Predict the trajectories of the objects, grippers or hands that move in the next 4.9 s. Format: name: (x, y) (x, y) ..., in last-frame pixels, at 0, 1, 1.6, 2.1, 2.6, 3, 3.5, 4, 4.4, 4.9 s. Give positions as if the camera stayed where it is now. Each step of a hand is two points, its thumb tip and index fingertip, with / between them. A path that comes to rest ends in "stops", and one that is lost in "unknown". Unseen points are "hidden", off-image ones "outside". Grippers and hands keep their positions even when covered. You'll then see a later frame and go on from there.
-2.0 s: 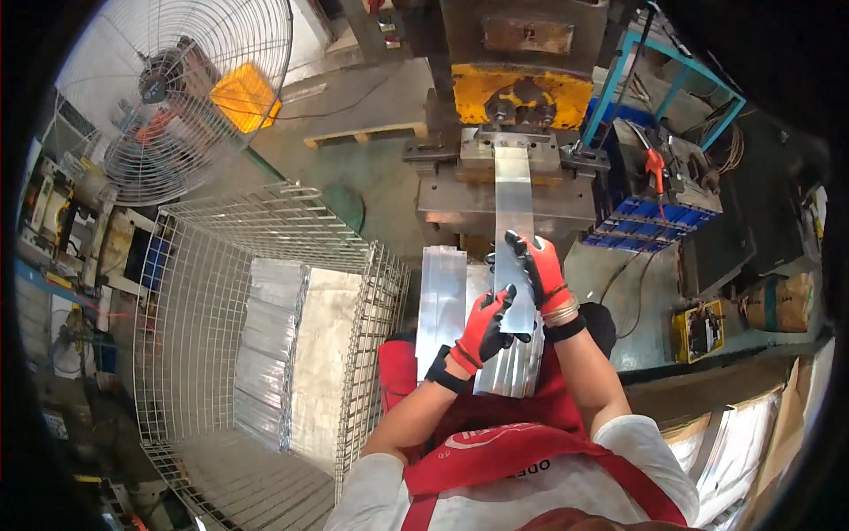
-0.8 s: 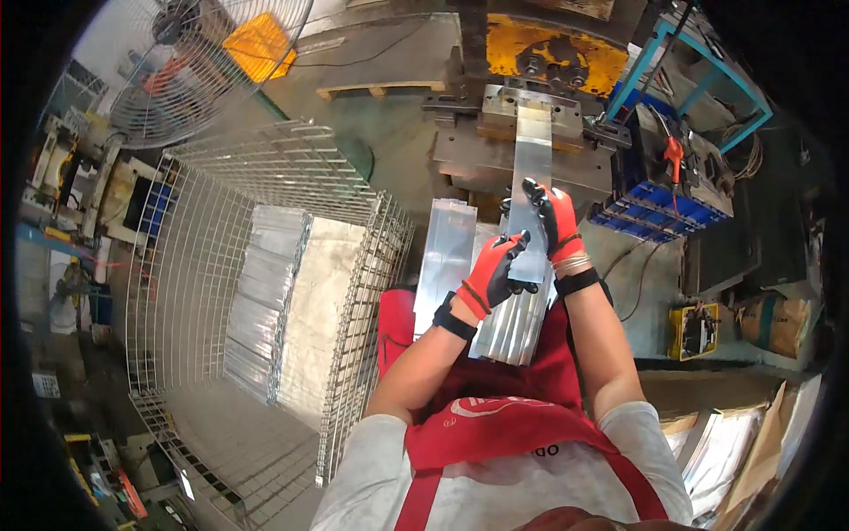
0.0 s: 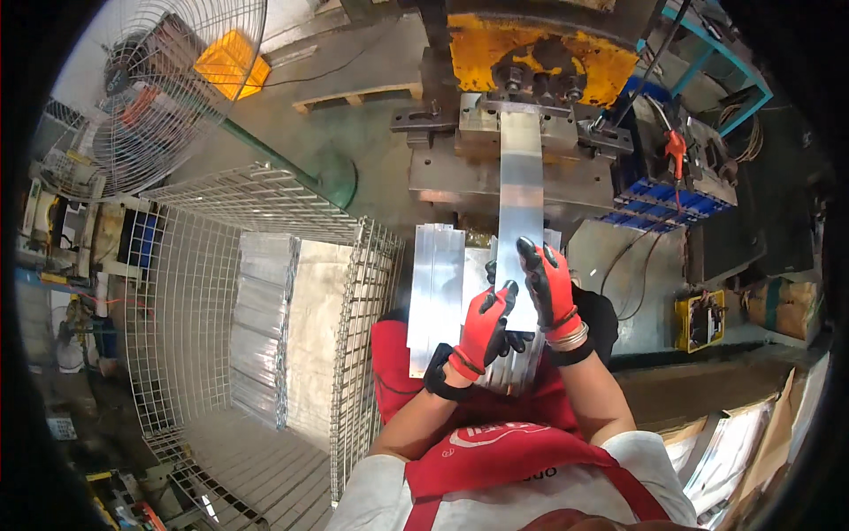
flat silver metal strip: (521, 212) (520, 211) (524, 208) (505, 312) (529, 250) (522, 215) stops
left hand: (509, 290)/(515, 304) (513, 268)/(524, 274) (511, 267)/(525, 270) (468, 347)/(459, 336) (460, 313)/(458, 285) (506, 281)/(529, 282) (506, 268)/(521, 272) stops
right hand: (527, 257)/(517, 249) (527, 227)/(526, 243) (528, 220)/(528, 232) (545, 294)/(556, 253) (539, 239)/(540, 256) (533, 187)/(520, 182) (525, 202)/(518, 211) (524, 201)/(518, 204) stops

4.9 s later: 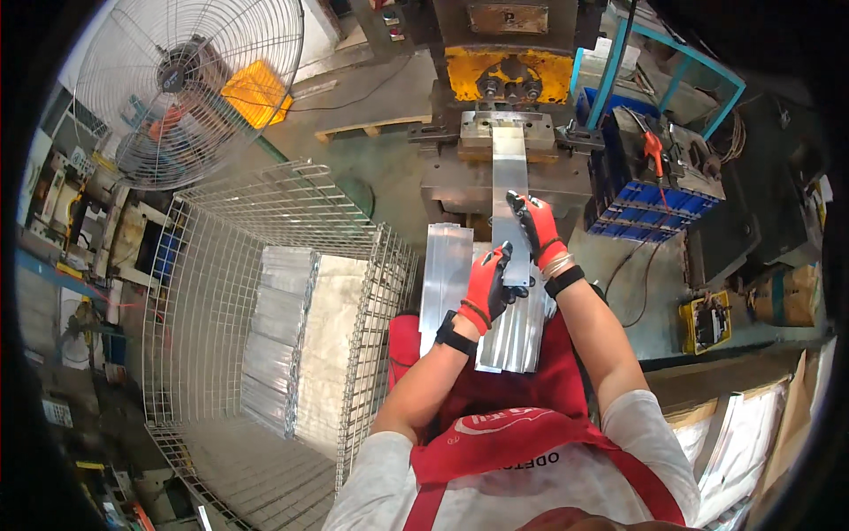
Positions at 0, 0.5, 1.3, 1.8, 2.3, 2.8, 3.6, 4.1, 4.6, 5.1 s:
flat silver metal strip: (511, 203) (510, 202) (505, 290) (448, 286) (448, 286) (448, 286) hidden hidden hidden hidden
flat silver metal strip: hidden hidden hidden hidden hidden (501, 291) (512, 222) (510, 204) stops
left hand: (503, 245)/(516, 254) (504, 244)/(514, 252) (489, 356)/(516, 350) (475, 338)/(442, 333) (504, 339)/(477, 326) (508, 340)/(490, 329) (506, 285)/(514, 274) (503, 242)/(512, 253) stops
right hand: (516, 196)/(508, 200) (516, 193)/(512, 201) (523, 284)/(500, 281) (524, 287)/(507, 283) (555, 295)/(536, 289) (556, 296)/(536, 291) (523, 217)/(514, 212) (523, 201)/(512, 197) (516, 198)/(512, 206) (517, 195)/(515, 206)

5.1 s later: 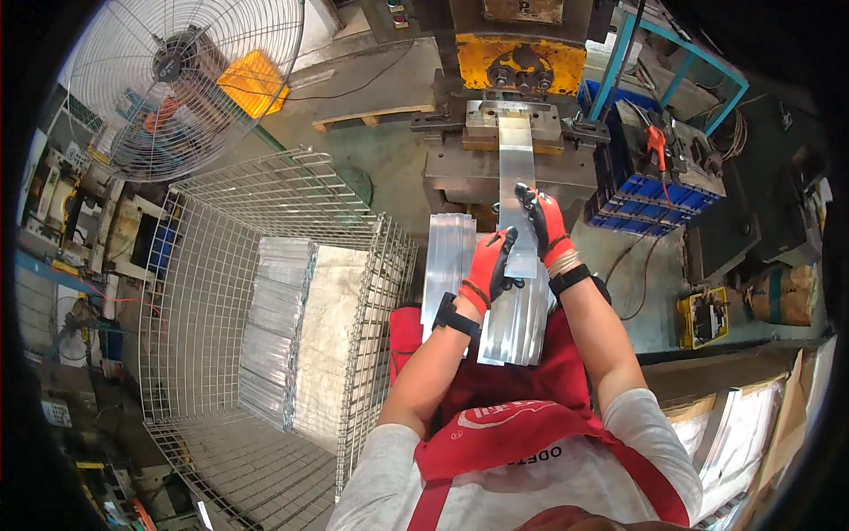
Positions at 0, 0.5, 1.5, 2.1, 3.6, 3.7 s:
flat silver metal strip: (517, 194) (518, 193) (511, 226) (531, 214) (518, 195) (519, 196)
left hand: (511, 230)/(516, 246) (512, 229)/(517, 244) (486, 285)/(481, 283) (470, 271)/(479, 259) (514, 235)/(524, 246) (515, 235)/(524, 246)
right hand: (526, 185)/(523, 196) (526, 188)/(524, 198) (524, 224)/(540, 179) (536, 207)/(539, 213) (522, 189)/(514, 189) (522, 190)/(514, 190)

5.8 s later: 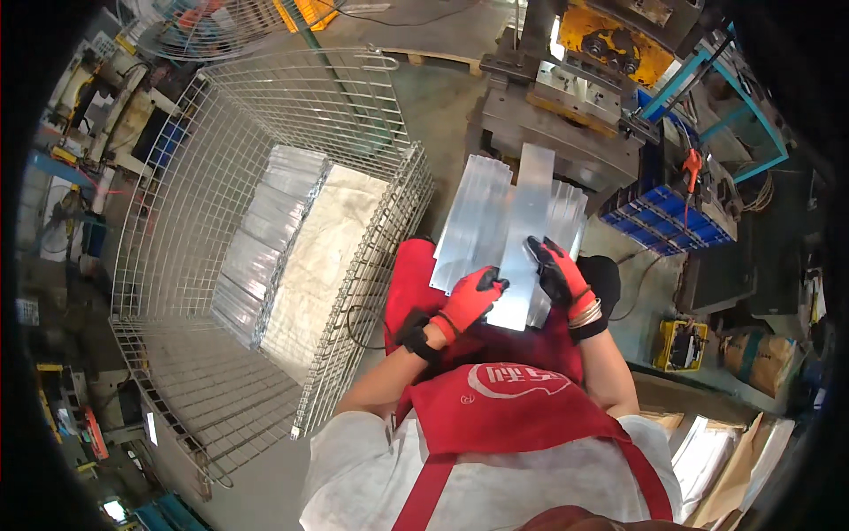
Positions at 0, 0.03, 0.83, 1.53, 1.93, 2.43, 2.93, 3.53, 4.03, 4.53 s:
flat silver metal strip: (525, 235) (517, 236) (473, 227) (477, 223) hidden hidden hidden hidden hidden hidden
flat silver metal strip: hidden hidden hidden (517, 245) (554, 230) (567, 167) (567, 159) stops
left hand: (500, 284)/(498, 280) (495, 283)/(492, 280) (458, 264)/(441, 261) (513, 294)/(503, 281) (524, 299)/(520, 276) (539, 224)/(545, 229) (558, 204)/(564, 219) (554, 198)/(556, 215) stops
right hand: (541, 250)/(530, 239) (538, 250)/(529, 240) (559, 256)/(544, 252) (577, 257)/(561, 250) (537, 240)/(549, 223) (575, 172)/(561, 163) (574, 164)/(561, 157) (571, 157)/(562, 166) (570, 152)/(567, 168) (568, 157)/(560, 164)

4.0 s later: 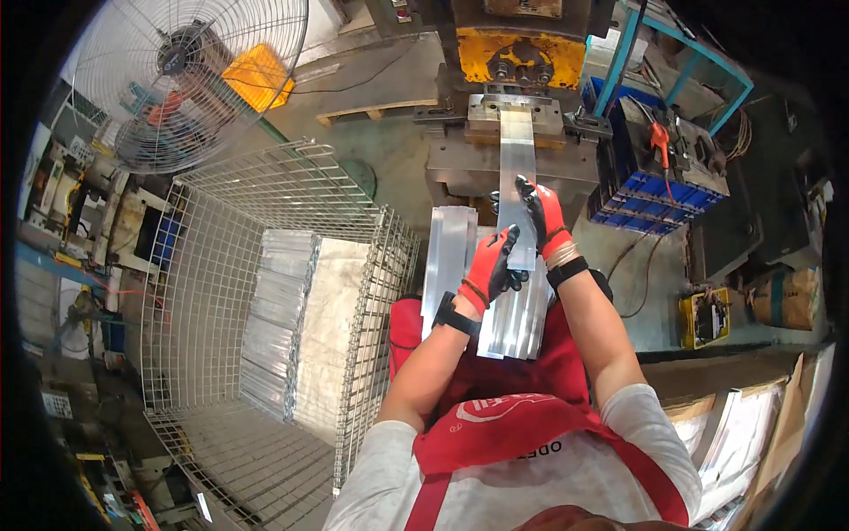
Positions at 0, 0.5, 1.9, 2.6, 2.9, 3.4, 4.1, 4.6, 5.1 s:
flat silver metal strip: (517, 187) (518, 187) (491, 273) (518, 202) (519, 201) (517, 194) stops
left hand: (515, 228)/(524, 242) (515, 228)/(525, 245) (454, 280)/(449, 260) (509, 251)/(529, 262) (511, 252)/(526, 256) (509, 244)/(524, 251) (512, 226)/(522, 239) stops
right hand: (522, 179)/(524, 195) (523, 183)/(518, 192) (537, 283)/(533, 259) (528, 185)/(532, 197) (530, 179)/(535, 192) (525, 178)/(523, 187) (524, 181)/(526, 196) stops

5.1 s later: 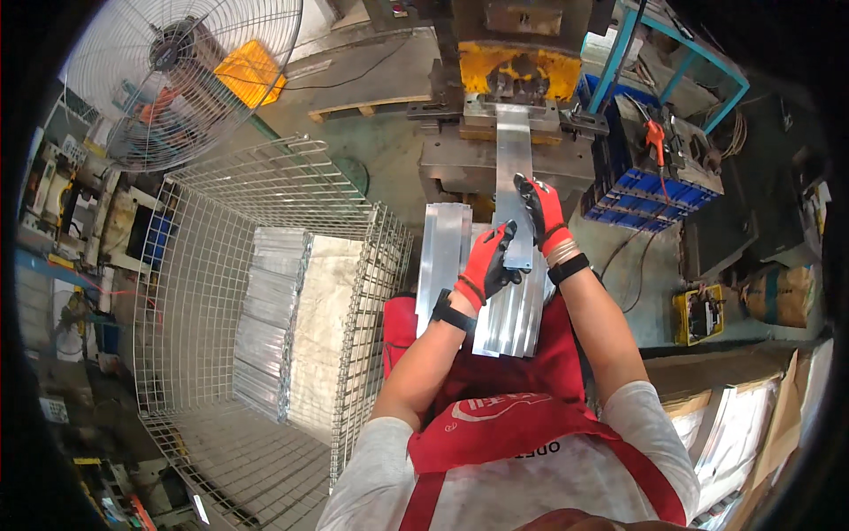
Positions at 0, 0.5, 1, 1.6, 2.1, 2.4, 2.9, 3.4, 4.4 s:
flat silver metal strip: (513, 185) (531, 205) (502, 268) (448, 274) (447, 269) (447, 269) hidden hidden hidden
flat silver metal strip: hidden hidden hidden hidden hidden (499, 281) (503, 277) (519, 229) (511, 190)
left hand: (510, 224)/(521, 235) (513, 267)/(530, 261) (494, 334)/(499, 320) (463, 322)/(424, 300) (529, 327)/(502, 309) (523, 322)/(500, 307) (508, 316)/(509, 306) (514, 308)/(519, 279) (505, 237)/(520, 251)
right hand: (521, 177)/(523, 194) (548, 196)/(534, 190) (517, 261)/(493, 260) (549, 277)/(521, 271) (570, 268)/(545, 262) (576, 275)/(548, 266) (562, 276)/(540, 265) (535, 237)/(522, 208) (515, 182)/(510, 191)

